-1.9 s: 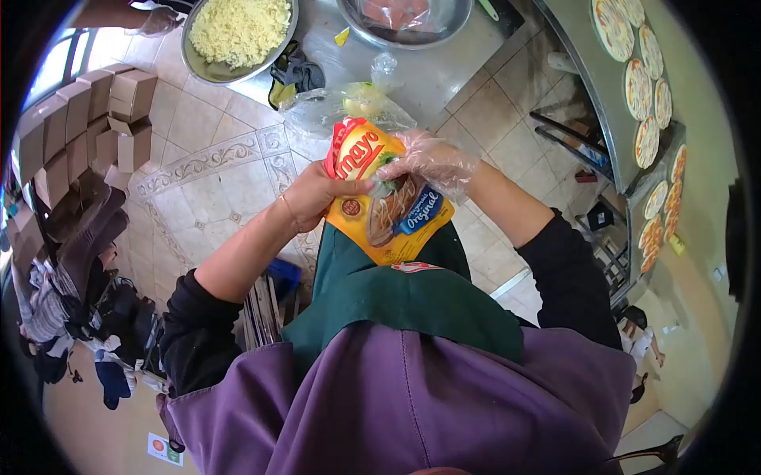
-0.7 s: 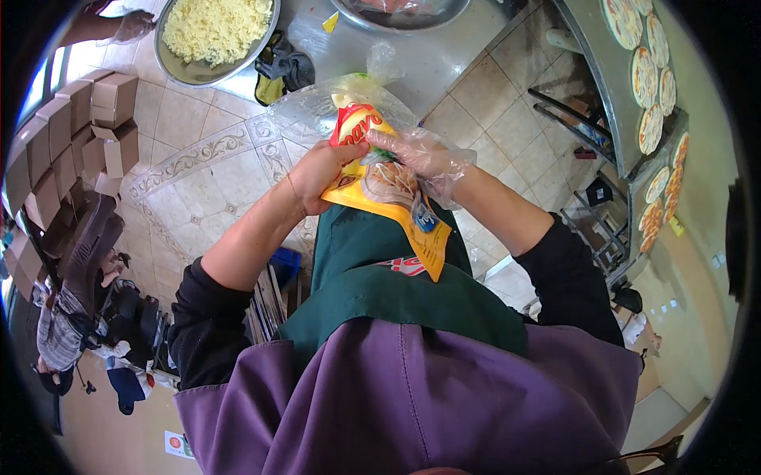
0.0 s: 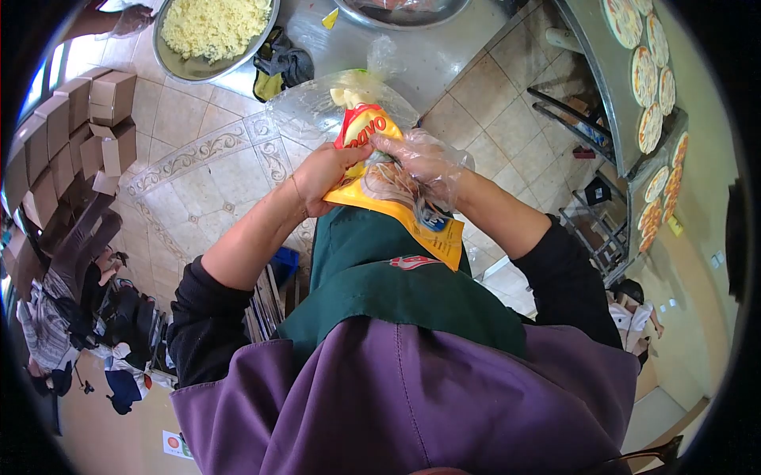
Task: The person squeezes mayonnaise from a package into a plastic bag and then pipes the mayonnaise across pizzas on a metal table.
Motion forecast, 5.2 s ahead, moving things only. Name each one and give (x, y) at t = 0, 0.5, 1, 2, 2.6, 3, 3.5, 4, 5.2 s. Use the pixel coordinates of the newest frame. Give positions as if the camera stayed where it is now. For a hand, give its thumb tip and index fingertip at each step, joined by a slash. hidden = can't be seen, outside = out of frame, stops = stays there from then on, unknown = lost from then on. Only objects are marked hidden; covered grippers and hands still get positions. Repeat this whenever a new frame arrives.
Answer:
yellow mayonnaise pouch: (383, 180) (389, 179) (384, 185) (380, 196) (383, 197) (385, 195) (393, 202) (393, 183) (430, 87)
left hand: (371, 143)/(378, 152) (354, 129)/(370, 143) (362, 130)/(373, 147) (364, 127)/(367, 145) (368, 118)/(375, 141) (372, 120)/(376, 143) (361, 139)/(370, 151) (359, 182)/(359, 160) (346, 136)/(316, 82)
right hand: (367, 137)/(368, 155) (377, 133)/(372, 150) (363, 146)/(362, 159) (366, 129)/(375, 144) (375, 115)/(375, 135) (375, 124)/(378, 134) (378, 138)/(378, 146) (406, 161)/(399, 144) (460, 77)/(456, 77)

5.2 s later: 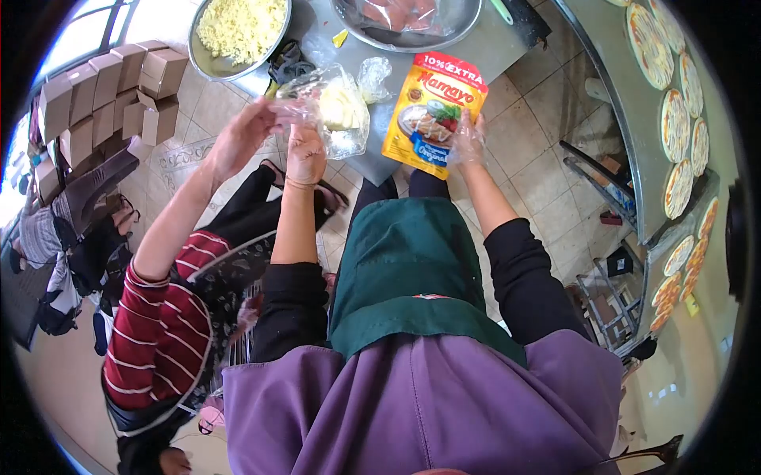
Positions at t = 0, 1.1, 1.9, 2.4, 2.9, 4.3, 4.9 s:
yellow mayonnaise pouch: (433, 115) (425, 101) (425, 101) (425, 101) (425, 101) (425, 101) hidden
clear plastic piping bag: (334, 107) (328, 98) (323, 108) (312, 124) (213, 162) hidden (716, 302)
left hand: (322, 148)/(306, 93) (341, 127)/(334, 79) (319, 115)/(322, 104) (300, 133)/(300, 108) (210, 213)/(200, 125) unknown
right hand: (467, 108)/(466, 110) (352, 122)/(345, 109) (339, 132)/(337, 121) (326, 155)/(326, 144) (234, 181)/(237, 157) (640, 330)/(644, 321) (716, 311)/(718, 310)

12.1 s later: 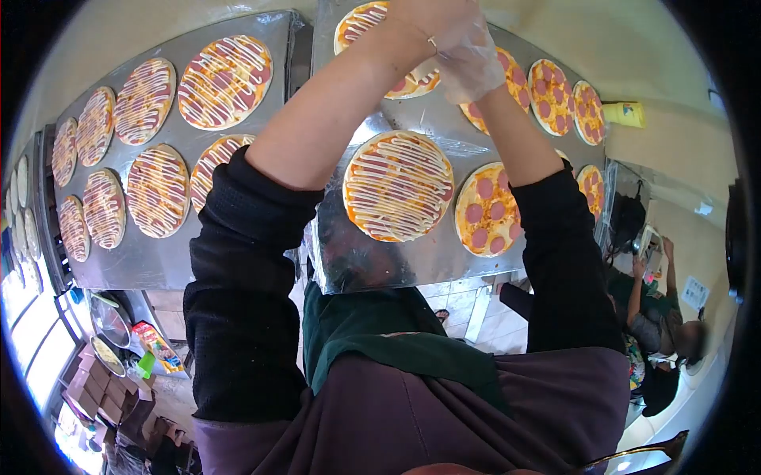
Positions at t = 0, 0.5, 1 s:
clear plastic piping bag: (430, 57) (400, 54) (375, 44)
right hand: (408, 11)/outside (367, 7)/outside (359, 6)/outside

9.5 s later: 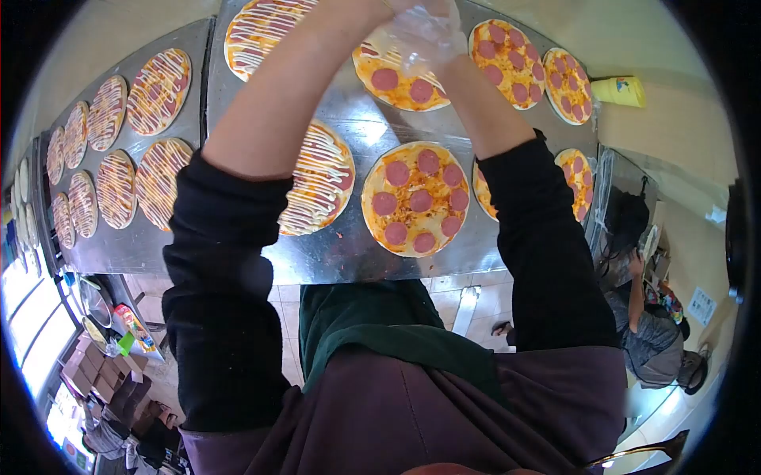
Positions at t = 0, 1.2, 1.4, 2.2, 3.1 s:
clear plastic piping bag: (398, 38) (386, 49) (432, 72) (424, 83) (546, 34)
left hand: outside outside outside outside/(434, 7) (553, 41)/(552, 20)
right hand: (378, 18)/outside (365, 24)/outside (393, 34)/outside (389, 44)/(398, 9) (452, 14)/outside

